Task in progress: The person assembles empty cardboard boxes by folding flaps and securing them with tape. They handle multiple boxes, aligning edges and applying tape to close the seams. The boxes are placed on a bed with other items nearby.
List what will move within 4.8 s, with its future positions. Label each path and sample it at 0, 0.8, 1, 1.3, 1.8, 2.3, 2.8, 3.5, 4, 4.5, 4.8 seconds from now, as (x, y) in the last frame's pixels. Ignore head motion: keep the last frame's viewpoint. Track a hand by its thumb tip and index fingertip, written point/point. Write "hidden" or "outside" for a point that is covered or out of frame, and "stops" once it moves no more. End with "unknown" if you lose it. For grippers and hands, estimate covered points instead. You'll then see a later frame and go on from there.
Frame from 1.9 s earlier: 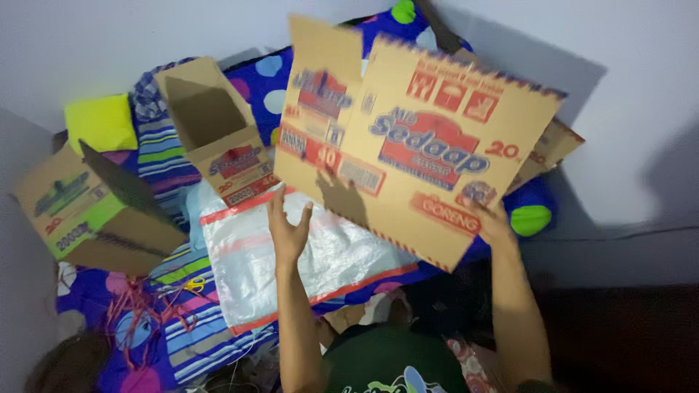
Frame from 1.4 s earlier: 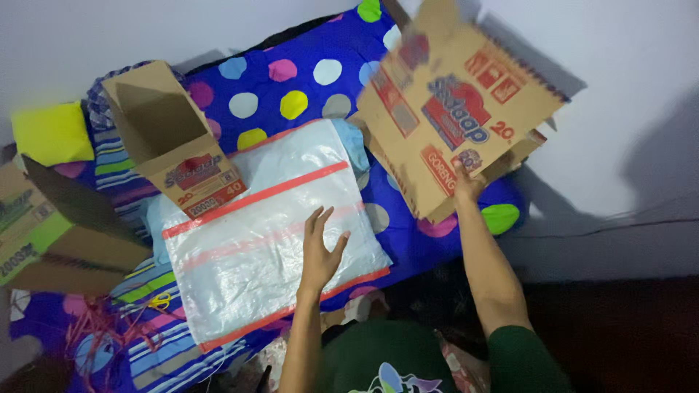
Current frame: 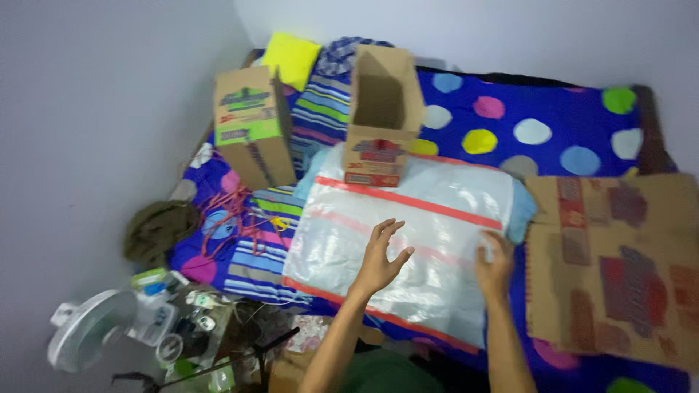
green-printed cardboard box: (253, 126) (256, 120) (265, 124) (301, 176) (288, 189) (295, 133) (424, 183) (416, 235) (386, 250) (388, 257) (412, 232)
left hand: (411, 252)/(402, 224) (199, 222)/(189, 212) (194, 218)/(184, 210) (197, 187)/(196, 181) (218, 191)/(218, 181) (285, 250)/(293, 236) (385, 305)/(384, 281) (294, 237)/(295, 223) (330, 235)/(308, 216) (316, 237)/(322, 232) (295, 229)/(304, 235)
right hand: (478, 244)/(482, 230) (218, 146)/(224, 109) (240, 163)/(247, 132) (302, 179)/(313, 183) (288, 172)/(295, 174) (421, 178)/(378, 161) (459, 228)/(442, 210) (511, 263)/(494, 259) (447, 247)/(463, 248) (413, 251)/(422, 249) (454, 245)/(451, 243)

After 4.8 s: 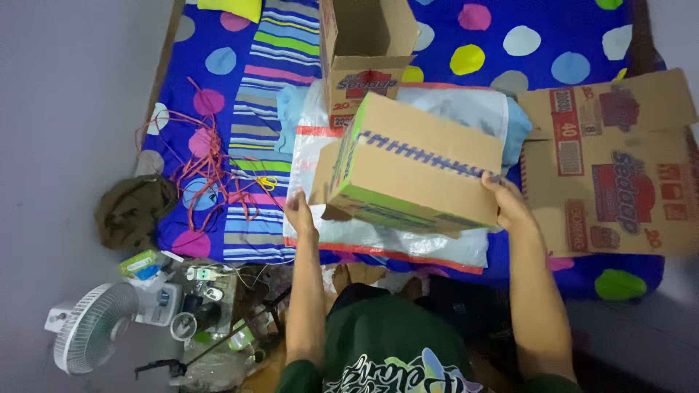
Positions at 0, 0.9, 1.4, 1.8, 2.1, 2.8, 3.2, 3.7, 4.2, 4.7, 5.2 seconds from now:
green-printed cardboard box: (415, 164) (398, 192) (401, 190) (407, 184) (410, 181) (412, 179) (416, 180) (392, 195) (392, 187) (364, 189) (327, 184)
left hand: (303, 180)/(311, 185) (319, 198)/(347, 204) (351, 189)/(336, 173) (356, 189)/(346, 177) (382, 191)/(361, 167) (404, 201)/(388, 166) (397, 198)/(390, 168) (378, 197)/(344, 173) (413, 210)/(366, 185) (322, 205)/(307, 190) (288, 196)/(277, 184)
right hand: (480, 169)/(474, 168) (439, 181)/(448, 172) (449, 187)/(459, 180) (463, 176)/(465, 164) (490, 180)/(514, 168) (405, 194)/(434, 164) (407, 193)/(432, 166) (470, 203)/(473, 203) (434, 215)/(432, 197) (361, 199)/(364, 171) (306, 184)/(299, 168)

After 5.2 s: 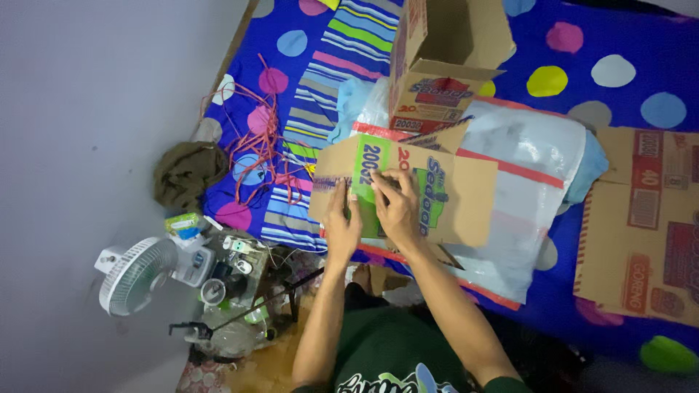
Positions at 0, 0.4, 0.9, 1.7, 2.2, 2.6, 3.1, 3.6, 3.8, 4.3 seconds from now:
left hand: (352, 195)/(342, 180) (354, 194)/(340, 176) (371, 209)/(344, 178) (381, 210)/(354, 178) (381, 209)/(354, 178) (382, 211)/(355, 179) (382, 213)/(355, 181) (373, 209)/(346, 177) stops
right hand: (375, 187)/(373, 170) (371, 176)/(374, 169) (374, 179)/(373, 173) (384, 178)/(384, 173) (383, 182)/(390, 174) (386, 181)/(386, 174) (386, 185)/(384, 178) (426, 168)/(415, 192) (436, 169)/(422, 198) (390, 185)/(390, 164)

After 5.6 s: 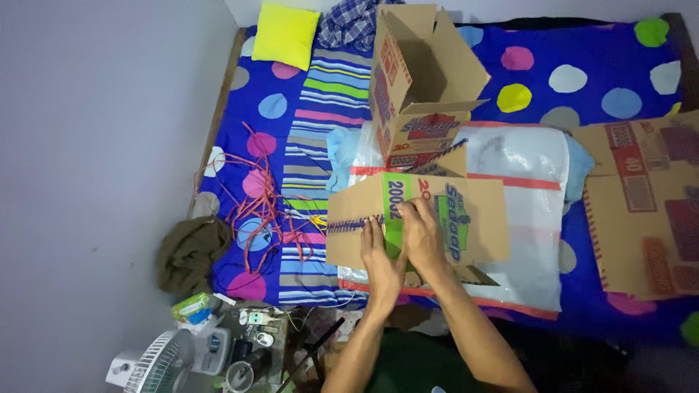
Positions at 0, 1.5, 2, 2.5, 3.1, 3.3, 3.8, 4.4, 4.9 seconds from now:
right hand: (403, 215)/(402, 207) (403, 226)/(401, 216) (406, 225)/(405, 219) (408, 224)/(405, 216) (408, 222)/(409, 217) (410, 221)/(410, 215) (410, 222)/(411, 216) (413, 214)/(416, 204) (411, 222)/(413, 218)

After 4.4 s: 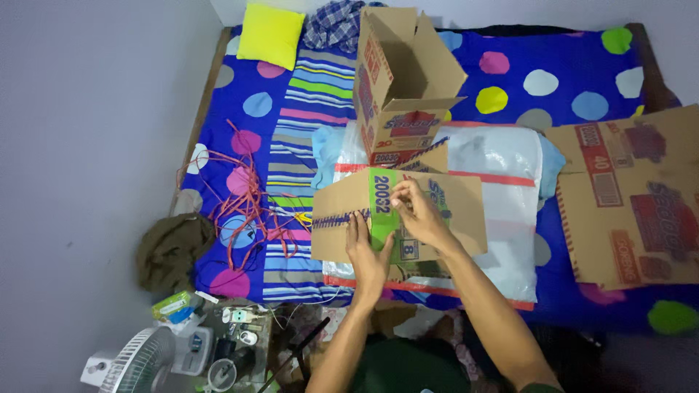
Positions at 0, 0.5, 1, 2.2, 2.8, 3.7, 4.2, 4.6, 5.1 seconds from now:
green-printed cardboard box: (395, 216) (395, 217) (399, 221) (408, 222) (404, 222) (424, 221) (447, 216) (443, 222) (427, 220)
left hand: (391, 236)/(357, 212) (393, 239)/(361, 213) (399, 239)/(365, 215) (412, 244)/(377, 216) (413, 242)/(377, 215) (467, 222)/(450, 207) (498, 212)/(492, 207) (410, 220)/(392, 215) (398, 241)/(356, 229)
right hand: (392, 201)/(396, 192) (391, 209)/(393, 205) (396, 208)/(397, 209) (401, 213)/(400, 210) (402, 208)/(400, 207) (473, 199)/(465, 204) (521, 226)/(519, 213) (494, 222)/(501, 199) (501, 231)/(493, 244)

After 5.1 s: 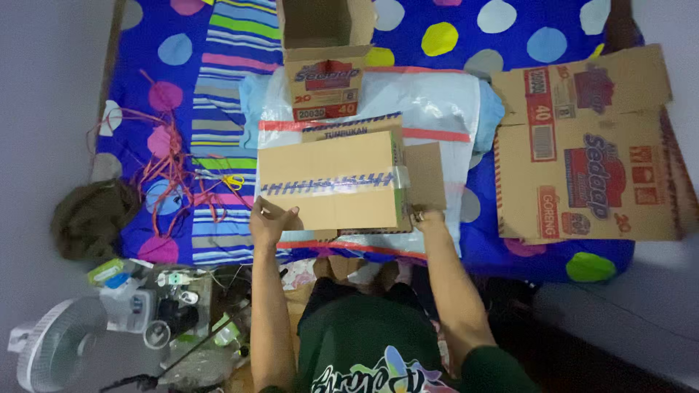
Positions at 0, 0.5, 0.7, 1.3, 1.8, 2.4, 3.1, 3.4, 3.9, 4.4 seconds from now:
green-printed cardboard box: (336, 180) (362, 179) (359, 181) (336, 185) (343, 179) (360, 176) (369, 177) (377, 176) stops
left hand: (298, 205)/(259, 193) (337, 200)/(284, 192) (334, 197)/(291, 192) (270, 192)/(289, 201) (282, 200)/(299, 198) (333, 206)/(331, 196) (369, 219)/(319, 173) (386, 232)/(361, 172) (380, 229)/(358, 173) (380, 231)/(356, 175)
right hand: (416, 189)/(411, 201) (474, 181)/(487, 174) (381, 172)/(391, 158) (282, 187)/(275, 137) (341, 176)/(332, 146) (377, 169)/(376, 151) (389, 168)/(385, 151) (400, 166)/(398, 145) (394, 162)/(392, 141) (386, 169)/(385, 159)

